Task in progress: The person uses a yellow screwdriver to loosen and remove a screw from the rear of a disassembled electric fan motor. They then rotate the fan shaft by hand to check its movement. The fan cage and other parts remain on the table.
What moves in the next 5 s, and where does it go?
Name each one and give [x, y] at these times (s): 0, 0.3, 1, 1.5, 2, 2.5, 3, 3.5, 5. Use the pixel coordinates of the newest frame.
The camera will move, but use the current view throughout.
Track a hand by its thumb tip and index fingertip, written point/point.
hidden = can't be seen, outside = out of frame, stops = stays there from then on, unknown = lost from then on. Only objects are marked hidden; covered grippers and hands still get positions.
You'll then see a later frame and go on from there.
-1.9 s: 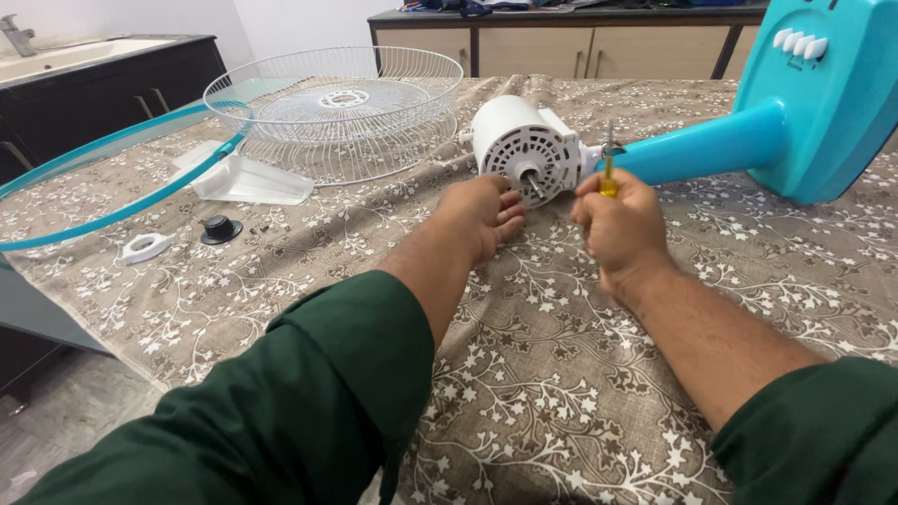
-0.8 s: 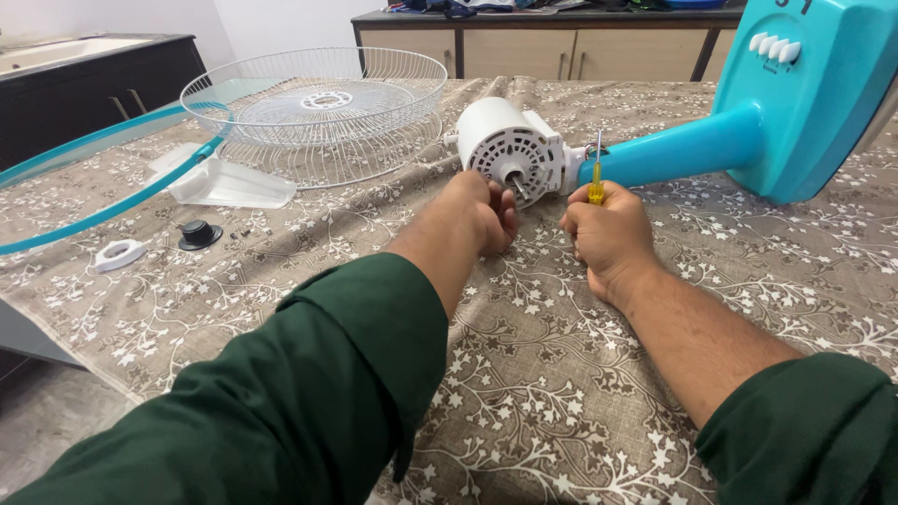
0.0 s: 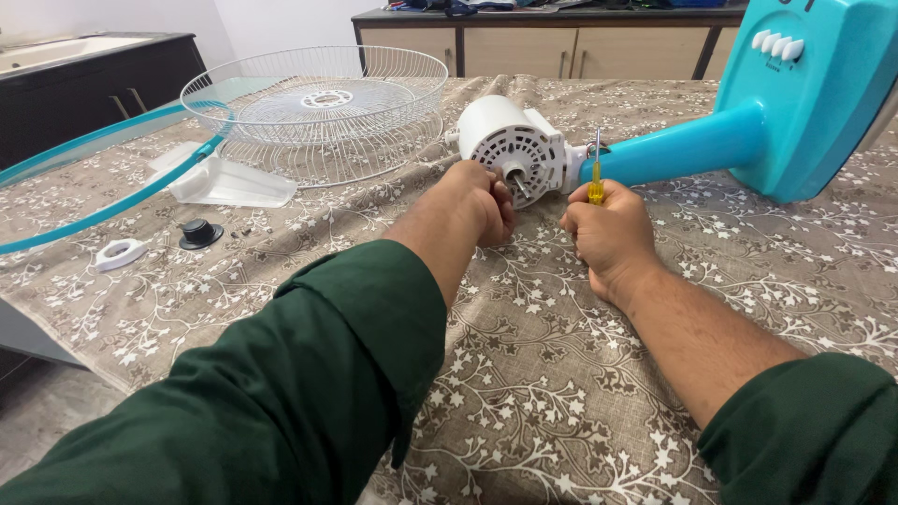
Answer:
yellow screwdriver: [596, 187] [597, 186] [596, 187] [595, 187] [594, 186] [591, 187] [569, 202] [520, 224] [504, 229]
left hand: [487, 179]/[494, 171] [478, 176]/[488, 174] [479, 179]/[489, 178] [479, 171]/[492, 169] [468, 177]/[488, 179] [474, 175]/[488, 178] [499, 178]/[503, 187] [504, 207]/[507, 220] [506, 196]/[503, 208]
right hand: [568, 214]/[571, 202] [569, 214]/[571, 201] [568, 214]/[570, 201] [568, 213]/[570, 200] [567, 216]/[569, 200] [565, 215]/[567, 201] [559, 205]/[547, 200] [501, 232]/[494, 251] [501, 244]/[506, 230]

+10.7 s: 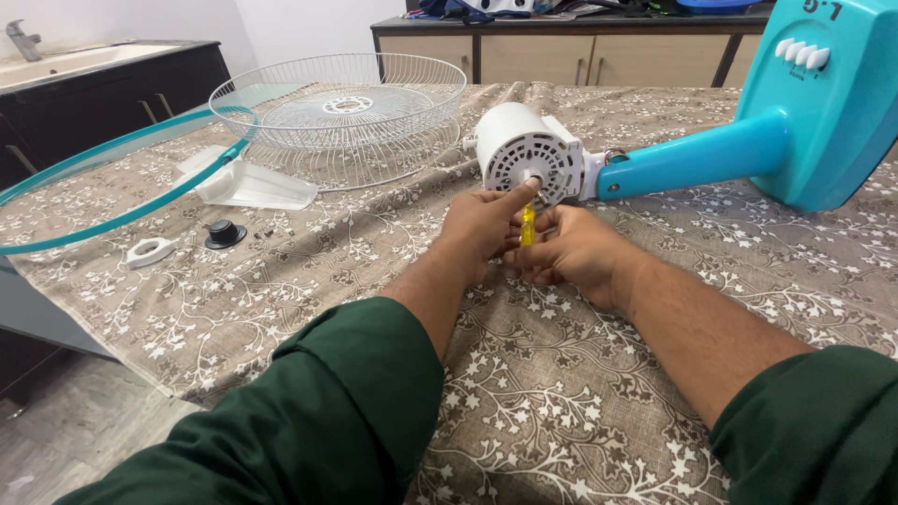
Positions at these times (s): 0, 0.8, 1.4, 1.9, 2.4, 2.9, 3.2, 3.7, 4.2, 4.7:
yellow screwdriver: [528, 224] [520, 232] [522, 227] [519, 226] [515, 228] [511, 232] [510, 236] [518, 228] stops
left hand: [529, 187]/[525, 213] [525, 191]/[529, 222] [512, 197]/[519, 203] [508, 200]/[523, 212] [504, 202]/[524, 215] [520, 200]/[522, 217] [508, 205]/[519, 216] [509, 200]/[517, 216] [511, 204]/[521, 220] [516, 202]/[515, 220]
right hand: [515, 255]/[526, 234] [515, 250]/[514, 245] [520, 236]/[522, 234] [535, 224]/[516, 233] [532, 232]/[514, 233] [518, 229]/[509, 233] [521, 238]/[502, 237] [529, 229]/[509, 235] [525, 234]/[508, 232] [525, 225]/[509, 233]

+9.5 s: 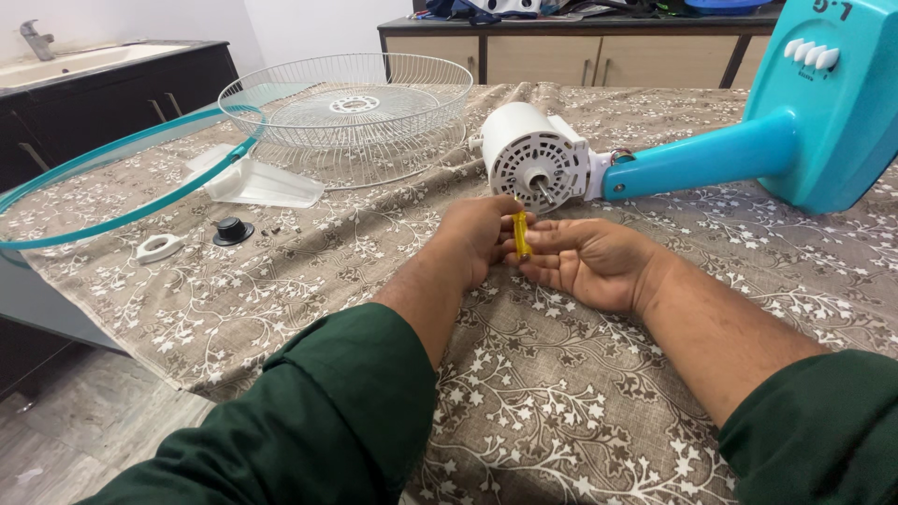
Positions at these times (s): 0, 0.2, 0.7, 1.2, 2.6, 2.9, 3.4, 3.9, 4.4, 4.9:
left hand: [514, 204]/[528, 220] [515, 204]/[528, 216] [516, 200]/[530, 217] [521, 197]/[529, 211] [514, 202]/[513, 200] [528, 196]/[526, 212] [522, 195]/[529, 215] [530, 209]/[519, 202] [527, 212]/[515, 203] [536, 204]/[532, 218]

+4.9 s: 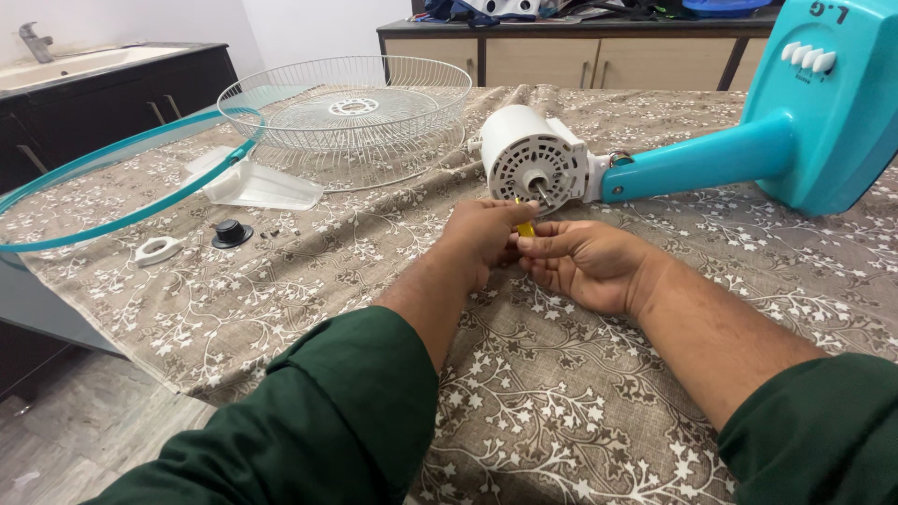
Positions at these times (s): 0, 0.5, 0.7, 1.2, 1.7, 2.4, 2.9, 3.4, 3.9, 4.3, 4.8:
yellow screwdriver: [526, 230] [526, 236] [526, 236] [527, 235] [527, 236] [526, 235] [524, 231] [530, 239] [524, 232] [533, 230] [542, 247]
left hand: [533, 206]/[530, 220] [526, 207]/[526, 215] [527, 204]/[527, 212] [520, 201]/[524, 203] [526, 203]/[515, 204] [529, 201]/[521, 208] [522, 201]/[518, 205] [528, 198]/[530, 211] [518, 201]/[536, 214] [529, 193]/[542, 204] [516, 175]/[525, 184]
right hand: [525, 239]/[512, 237] [536, 244]/[513, 240] [535, 245]/[515, 239] [542, 231]/[517, 230] [540, 232]/[518, 236] [538, 224]/[516, 237] [530, 230]/[510, 232] [537, 224]/[517, 235] [544, 228]/[525, 233] [540, 215]/[521, 227] [552, 268]/[548, 242]

